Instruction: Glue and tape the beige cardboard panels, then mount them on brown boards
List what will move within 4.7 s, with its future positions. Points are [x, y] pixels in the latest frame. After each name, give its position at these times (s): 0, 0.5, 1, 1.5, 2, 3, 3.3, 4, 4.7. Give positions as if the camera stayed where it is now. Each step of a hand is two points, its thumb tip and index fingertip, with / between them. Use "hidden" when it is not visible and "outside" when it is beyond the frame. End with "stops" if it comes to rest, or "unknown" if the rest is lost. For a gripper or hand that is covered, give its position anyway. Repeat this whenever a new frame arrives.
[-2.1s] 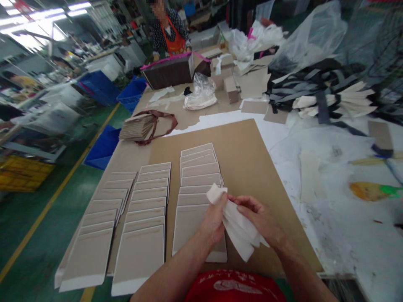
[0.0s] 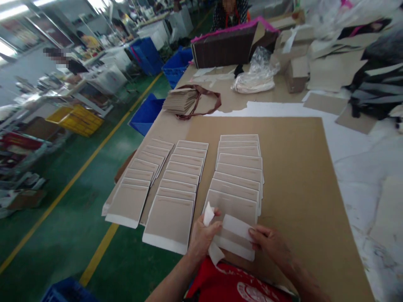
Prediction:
bunch of white strips: [211, 233] [201, 214] [204, 221] [205, 219] [204, 218] stops
white strip: [242, 230] [228, 212] [225, 205] [226, 203] [231, 204] [230, 200] stops
left hand: [223, 222]/[219, 213] [206, 216]/[203, 219] [210, 215]/[216, 206] [209, 213]/[214, 199] [207, 211]/[214, 198] [206, 211]/[215, 199] [207, 212]/[215, 200] [205, 212]/[215, 199] [203, 214]/[211, 197]
right hand: [249, 230]/[249, 240] [232, 213]/[235, 223] [225, 201]/[228, 210] [225, 200]/[228, 208] [244, 208]/[246, 211] [251, 205]/[252, 210] [252, 205]/[255, 206] [239, 208]/[240, 211] [242, 210]/[241, 211]

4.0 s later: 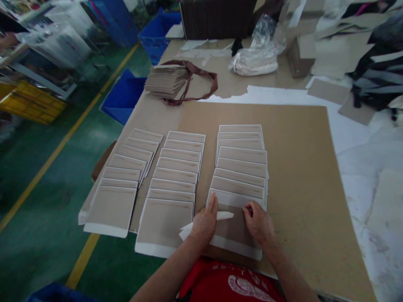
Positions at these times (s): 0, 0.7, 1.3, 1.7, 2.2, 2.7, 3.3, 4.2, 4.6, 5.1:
bunch of white strips: [205, 222] [207, 220] [223, 233] [226, 231] [227, 229] [230, 226] [227, 221] [212, 221] [218, 214] [217, 207]
white strip: hidden hidden hidden hidden hidden [239, 218] [240, 215] [243, 207] [238, 192] [232, 190]
left hand: [208, 216]/[217, 199] [207, 219]/[213, 199] [239, 211]/[239, 218] [243, 215]/[242, 219] [240, 208]/[238, 208] [244, 210]/[241, 203] [239, 205]/[236, 201] [224, 206]/[220, 207] [222, 214]/[227, 206] [216, 207]/[222, 201]
right hand: [246, 209]/[247, 211] [250, 211]/[248, 212] [232, 206]/[235, 214] [237, 202]/[240, 207] [242, 199]/[241, 205] [245, 197]/[244, 203] [245, 195]/[241, 195] [248, 205]/[249, 211] [236, 187]/[237, 193] [230, 186]/[233, 192]

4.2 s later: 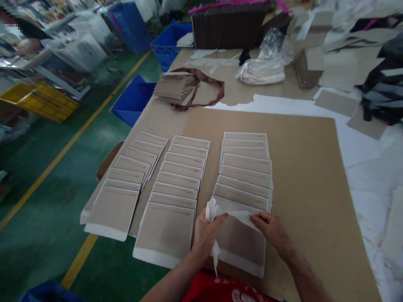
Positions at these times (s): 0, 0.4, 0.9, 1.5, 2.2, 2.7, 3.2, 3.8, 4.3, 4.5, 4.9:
bunch of white strips: [213, 231] [219, 224] [219, 216] [221, 217] [219, 218] [220, 217] [222, 214] stops
white strip: [246, 218] [241, 201] [235, 200] [236, 197] [235, 198] [234, 196] [236, 196] [236, 196] [241, 199] stops
left hand: [226, 216]/[222, 216] [223, 224]/[229, 216] [218, 216]/[224, 210] [219, 214]/[225, 197] [218, 217]/[222, 206] [219, 219]/[223, 197] [219, 216]/[223, 195] [219, 214]/[223, 195] [216, 213]/[223, 193] stops
right hand: [251, 217]/[251, 223] [239, 196]/[240, 203] [233, 195]/[236, 201] [235, 193]/[237, 200] [233, 195]/[232, 197] [231, 193]/[231, 196] [234, 193]/[233, 195] [234, 192]/[233, 195] [259, 205]/[258, 205] [261, 202]/[263, 205] [260, 201]/[265, 201]

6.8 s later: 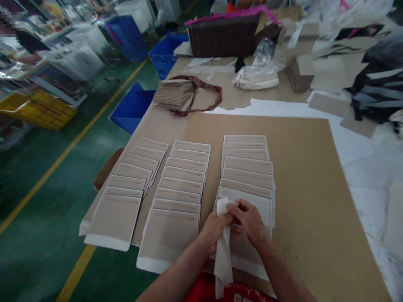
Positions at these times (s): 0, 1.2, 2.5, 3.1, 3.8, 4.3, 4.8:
bunch of white strips: [223, 239] [220, 211] [212, 227] [209, 227] [206, 227] [213, 224] [220, 213]
white strip: hidden [237, 194] [275, 249] [274, 251] [271, 252] [279, 245] [239, 192]
left hand: [237, 211]/[239, 211] [224, 210]/[228, 199] [212, 222]/[215, 205] unknown
right hand: [230, 205]/[233, 211] [231, 186]/[232, 189] [274, 235]/[275, 240] [270, 234]/[272, 235] [270, 237]/[272, 237] [271, 227]/[270, 233] [230, 183]/[232, 187]

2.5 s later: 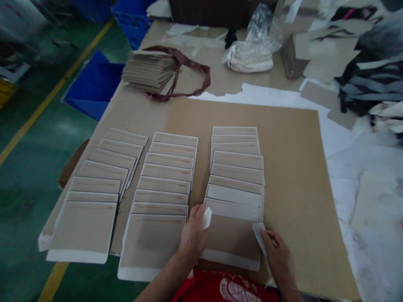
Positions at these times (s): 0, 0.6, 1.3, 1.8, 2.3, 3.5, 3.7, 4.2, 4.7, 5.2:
bunch of white strips: [201, 231] [199, 231] [195, 231] [203, 231] [210, 215] [207, 210] [207, 210] [205, 208] [207, 206] [205, 200]
white strip: [264, 245] [264, 246] [260, 247] [270, 246] [230, 192] [238, 188] [237, 186] stops
right hand: [263, 232]/[263, 235] [260, 230]/[260, 229] [259, 234]/[261, 231] [263, 228]/[261, 232] [220, 183]/[223, 186] [255, 196]/[255, 198] [256, 191]/[257, 195] [255, 189]/[259, 189] [262, 188]/[266, 188] [255, 187]/[257, 186]

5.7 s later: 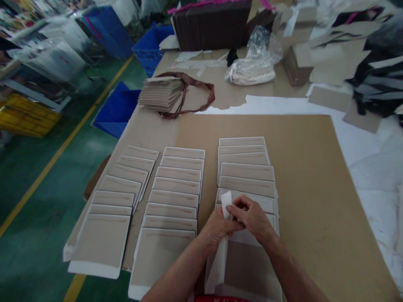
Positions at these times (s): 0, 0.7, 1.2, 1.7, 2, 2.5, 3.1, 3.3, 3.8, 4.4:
bunch of white strips: [222, 235] [234, 223] [224, 232] [230, 235] [230, 230] [227, 227] [227, 210] [227, 207] [227, 200] [229, 197]
white strip: hidden hidden [277, 239] [242, 222] [245, 216] [256, 225] [243, 188] [242, 187] [242, 186] [247, 186]
left hand: [248, 224]/[242, 217] [251, 220]/[245, 227] [235, 204]/[235, 214] [245, 207]/[243, 203] [241, 205]/[238, 204] [240, 206]/[236, 211] [230, 206]/[234, 204] [227, 202]/[230, 197] [227, 204]/[226, 183] [226, 203]/[227, 183]
right hand: [229, 206]/[235, 210] [250, 191]/[249, 194] [253, 190]/[255, 198] [251, 200]/[245, 198] [253, 204]/[254, 208] [247, 210]/[248, 215] [240, 183]/[241, 188] [237, 182]/[238, 188] [237, 180]/[239, 187] [268, 186]/[269, 189]

